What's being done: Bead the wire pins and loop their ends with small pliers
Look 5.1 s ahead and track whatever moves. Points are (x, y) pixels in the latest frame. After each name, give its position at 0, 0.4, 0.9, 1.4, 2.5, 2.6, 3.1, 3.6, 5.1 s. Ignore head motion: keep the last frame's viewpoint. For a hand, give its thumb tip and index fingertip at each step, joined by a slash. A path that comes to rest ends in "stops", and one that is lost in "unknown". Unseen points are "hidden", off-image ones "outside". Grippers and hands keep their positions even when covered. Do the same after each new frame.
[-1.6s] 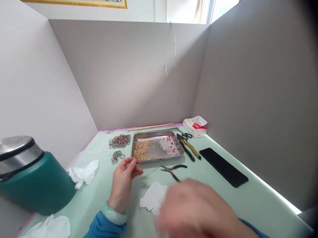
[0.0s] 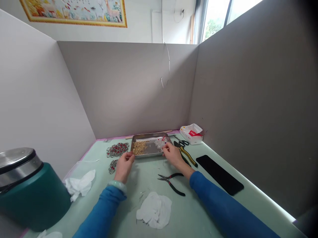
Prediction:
white tissue: (155, 210) (155, 210) (152, 210) (150, 186) (155, 190) stops
small black-handled pliers: (170, 181) (170, 181) (170, 181) (170, 181) (171, 176) (172, 176) (170, 192) (167, 188) hidden
thin wire pin: hidden hidden (129, 170) (138, 173) (136, 169) stops
left hand: (136, 156)/(135, 158) (141, 177)/(140, 175) (140, 170)/(142, 171) (134, 169)/(136, 169) (143, 175)/(146, 170) (142, 175)/(146, 168) (144, 179)/(150, 169) (147, 182)/(152, 174) (148, 180)/(152, 175)
right hand: (166, 148)/(165, 150) (163, 162)/(164, 164) (151, 201)/(151, 193) (154, 183)/(154, 185) (173, 174)/(173, 176) (173, 173)/(174, 174) (159, 177)/(157, 178) (162, 164)/(165, 170) (160, 190)/(161, 191)

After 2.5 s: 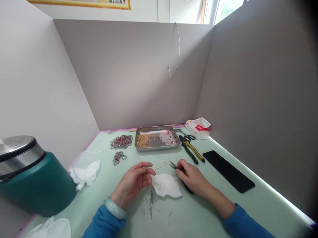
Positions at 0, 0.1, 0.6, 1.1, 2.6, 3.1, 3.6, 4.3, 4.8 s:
small black-handled pliers: (179, 171) (181, 172) (179, 188) (175, 183) hidden (175, 179) (191, 173) (162, 169) (161, 171)
left hand: (149, 169)/(152, 164) (148, 169)/(151, 161) (150, 173)/(155, 163) (153, 176)/(158, 168) (154, 174)/(157, 169) (158, 185)/(163, 189) (157, 180)/(161, 183) (151, 164)/(154, 165) (153, 167)/(155, 172)
right hand: (180, 169)/(180, 171) (180, 168)/(181, 169) (166, 172)/(163, 172) (169, 159)/(172, 165) (167, 184)/(167, 185) (181, 184)/(179, 184) (191, 172)/(189, 172) (163, 171)/(161, 178) (164, 175)/(163, 179)

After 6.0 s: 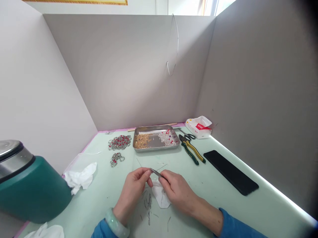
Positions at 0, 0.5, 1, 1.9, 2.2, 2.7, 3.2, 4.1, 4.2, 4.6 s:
small black-handled pliers: (159, 175) (164, 169) (164, 169) (157, 178) (155, 182) (161, 174) (170, 178) (186, 176) stops
left hand: (151, 170)/(153, 174) (146, 166)/(151, 168) (151, 170)/(151, 164) (146, 172)/(149, 177) (145, 173)/(146, 183) (141, 166)/(142, 174) (142, 166)/(143, 174) (142, 168)/(140, 170) (142, 167)/(140, 170) (145, 168)/(144, 171)
right hand: (162, 178)/(166, 186) (166, 172)/(169, 180) (166, 172)/(165, 180) (166, 185)/(164, 187) (167, 191)/(162, 189) (165, 178)/(166, 182) (170, 180)/(173, 181) (181, 152)/(181, 154) (176, 161)/(175, 163) (157, 184)/(155, 189)

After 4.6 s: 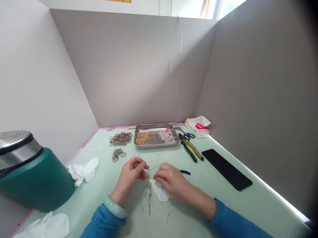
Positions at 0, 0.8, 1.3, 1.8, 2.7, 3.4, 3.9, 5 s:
thin wire pin: (157, 166) (157, 166) (153, 169) (153, 165) (154, 158) (164, 163) (170, 157) (154, 158)
left hand: (147, 162)/(145, 166) (154, 166)/(153, 170) (145, 160)/(143, 164) (139, 158)/(139, 160) (150, 164)/(150, 166) (152, 163)/(151, 167) stops
right hand: (157, 178)/(155, 182) (166, 172)/(167, 173) (160, 166)/(160, 170) unknown

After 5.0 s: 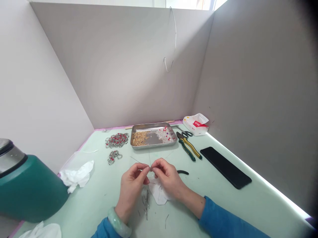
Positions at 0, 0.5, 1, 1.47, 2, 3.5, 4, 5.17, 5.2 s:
thin wire pin: (139, 162) (142, 165) (148, 169) (147, 170) (146, 168) (135, 167) (136, 168) (138, 171) (138, 171)
thin wire pin: (150, 160) (168, 161) hidden hidden hidden (158, 183) stops
left hand: (149, 167)/(149, 170) (154, 172)/(155, 171) (153, 171)/(155, 167) (152, 171)/(155, 172) (150, 169)/(152, 168) (154, 172)/(155, 173) (155, 174)/(155, 175) (152, 171)/(152, 181) (152, 171)/(152, 181)
right hand: (155, 168)/(153, 169) (159, 167)/(156, 167) (156, 173)/(150, 174) (158, 172)/(151, 176) (155, 168)/(153, 173) (154, 168)/(157, 171) stops

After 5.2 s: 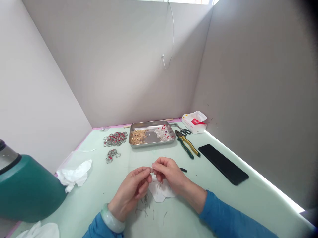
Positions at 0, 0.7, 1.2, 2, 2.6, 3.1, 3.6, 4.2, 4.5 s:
small black-handled pliers: (183, 170) (183, 170) (183, 170) (171, 178) (169, 174) (171, 165) (152, 166) stops
thin wire pin: (136, 169) (129, 171) (143, 168) (132, 170) (117, 155) (124, 163) (122, 162) (131, 162) (132, 163)
thin wire pin: (156, 180) (158, 187) (157, 190) (155, 187) (138, 166) (147, 174) (142, 174) hidden hidden
left hand: (150, 168)/(151, 179) (148, 166)/(150, 168) (149, 167)/(152, 170) (148, 167)/(153, 170) (127, 154)/(132, 154) (139, 161)/(145, 163) (137, 158)/(143, 162) (141, 161)/(145, 164) (141, 160)/(148, 168)
right hand: (153, 165)/(156, 170) (150, 171)/(154, 174) (153, 174)/(155, 175) (178, 178)/(174, 172) (175, 178)/(174, 178) (172, 169)/(171, 170) (154, 173)/(152, 171) (154, 173)/(151, 172) (154, 173)/(153, 175)

